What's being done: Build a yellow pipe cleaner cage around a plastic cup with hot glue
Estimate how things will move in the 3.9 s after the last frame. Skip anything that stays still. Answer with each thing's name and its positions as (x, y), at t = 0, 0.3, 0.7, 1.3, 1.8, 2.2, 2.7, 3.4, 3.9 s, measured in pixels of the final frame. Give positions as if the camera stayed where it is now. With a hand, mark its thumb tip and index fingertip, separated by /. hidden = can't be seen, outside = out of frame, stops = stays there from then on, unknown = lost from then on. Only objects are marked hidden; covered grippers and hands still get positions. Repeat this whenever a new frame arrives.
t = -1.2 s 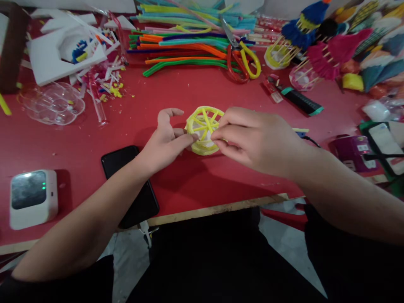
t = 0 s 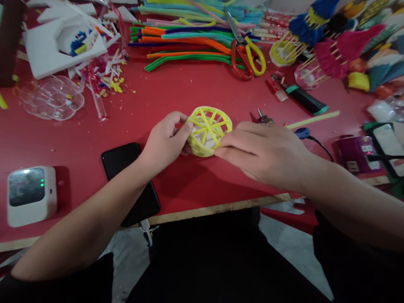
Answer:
long yellow pipe cleaner: (295, 125) (291, 116) (289, 112) (287, 112) (284, 110) (305, 110) (305, 113) hidden hidden
left hand: (190, 126)/(190, 128) (191, 125)/(192, 127) (200, 131)/(194, 120) (203, 145)/(205, 147) (205, 145)/(206, 148) (204, 145)/(206, 148) (206, 146)/(207, 147) (208, 154)/(206, 146) (212, 155)/(208, 149)
right hand: (221, 149)/(226, 158) (224, 144)/(227, 153) (222, 140)/(224, 149) (228, 138)/(219, 147) (227, 134)/(220, 147) (236, 133)/(223, 141) (232, 137)/(227, 143) (233, 149)/(224, 153) (228, 150)/(223, 154)

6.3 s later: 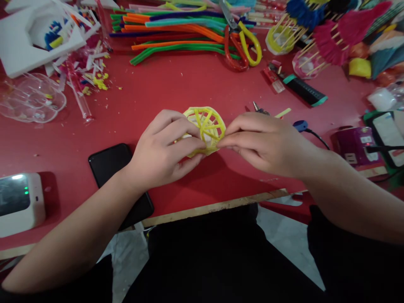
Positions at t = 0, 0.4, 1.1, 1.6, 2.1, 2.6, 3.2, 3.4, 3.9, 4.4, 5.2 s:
yellow pipe cleaner cage around plastic cup: (203, 130) (203, 130) (204, 130) (201, 130) (196, 128) (195, 130) (195, 135) stops
left hand: (202, 153)/(202, 149) (198, 153)/(202, 153) (197, 153)/(200, 151) (167, 104)/(171, 98) (119, 75)/(134, 81) (177, 126)/(178, 108) (180, 124)/(178, 122) (182, 126)/(178, 122) (168, 110)/(157, 108) (167, 118)/(176, 117) (174, 123)/(165, 129)
right hand: (231, 142)/(215, 150) (230, 139)/(217, 148) (224, 146)/(216, 149) (218, 149)/(213, 148) (216, 144)/(209, 147) (220, 141)/(211, 147) (222, 142)/(211, 149) stops

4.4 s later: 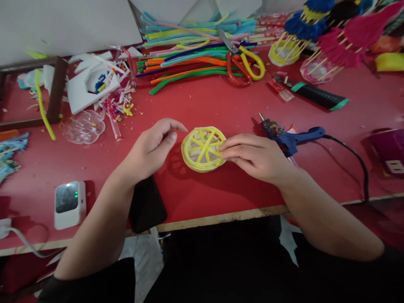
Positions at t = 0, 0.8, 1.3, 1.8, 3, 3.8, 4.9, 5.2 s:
left hand: (178, 135)/(186, 133) (185, 138)/(178, 143) (182, 140)/(183, 148) (187, 140)/(185, 143) (183, 141)/(185, 145) (179, 141)/(181, 147) (150, 120)/(147, 113) (189, 168)/(186, 167)

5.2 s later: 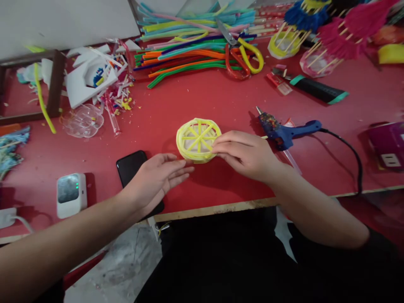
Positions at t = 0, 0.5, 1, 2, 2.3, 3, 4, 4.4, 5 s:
yellow pipe cleaner cage around plastic cup: (198, 141) (199, 137) (208, 120) (205, 127) (199, 139) (198, 142) (197, 142) (198, 138) (202, 133)
left hand: (184, 161)/(182, 160) (197, 155)/(195, 150) (204, 143)/(202, 137) (185, 133)/(186, 137) (184, 132)/(184, 127) (190, 126)/(192, 126) (195, 125)/(194, 126) (188, 132)/(190, 134) (196, 152)/(199, 153)
right hand: (219, 151)/(211, 154) (217, 152)/(203, 156) (218, 148)/(202, 148) (218, 150)/(202, 152) (216, 157)/(201, 159) (216, 158)/(199, 161) (216, 159)/(200, 160) (214, 156)/(200, 158) (215, 154)/(205, 153)

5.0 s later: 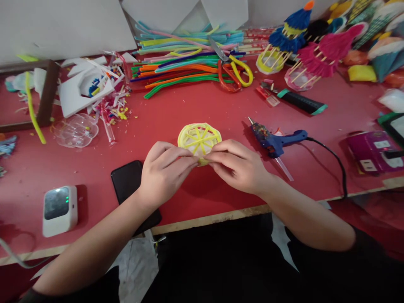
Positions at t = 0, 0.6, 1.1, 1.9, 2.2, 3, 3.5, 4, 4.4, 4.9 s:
long yellow pipe cleaner: hidden (259, 100) (208, 96) (204, 87) (207, 84) (208, 87) (207, 87) (206, 84) stops
blue hot glue gun: (273, 141) (273, 141) (273, 141) (279, 133) (252, 131) (247, 127) (247, 127) (254, 127) (259, 128) (264, 131)
right hand: (213, 163)/(202, 163) (199, 138)/(198, 147) (218, 134)/(200, 123) (271, 138)/(266, 129) (255, 132)/(245, 132) (259, 131)/(254, 132) (260, 131)/(259, 131) (266, 133)/(272, 133) (271, 135)/(279, 135) (275, 137)/(289, 139)

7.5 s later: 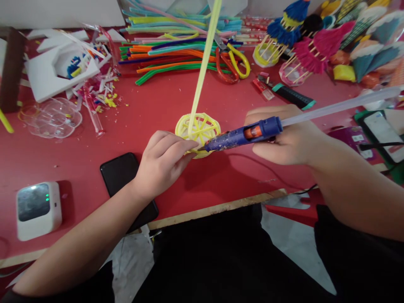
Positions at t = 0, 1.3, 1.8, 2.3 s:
blue hot glue gun: (246, 135) (273, 127) (272, 122) (274, 116)
right hand: (253, 142)/(267, 142) (273, 136)/(288, 137) (273, 131)/(288, 132) (274, 127)/(294, 127)

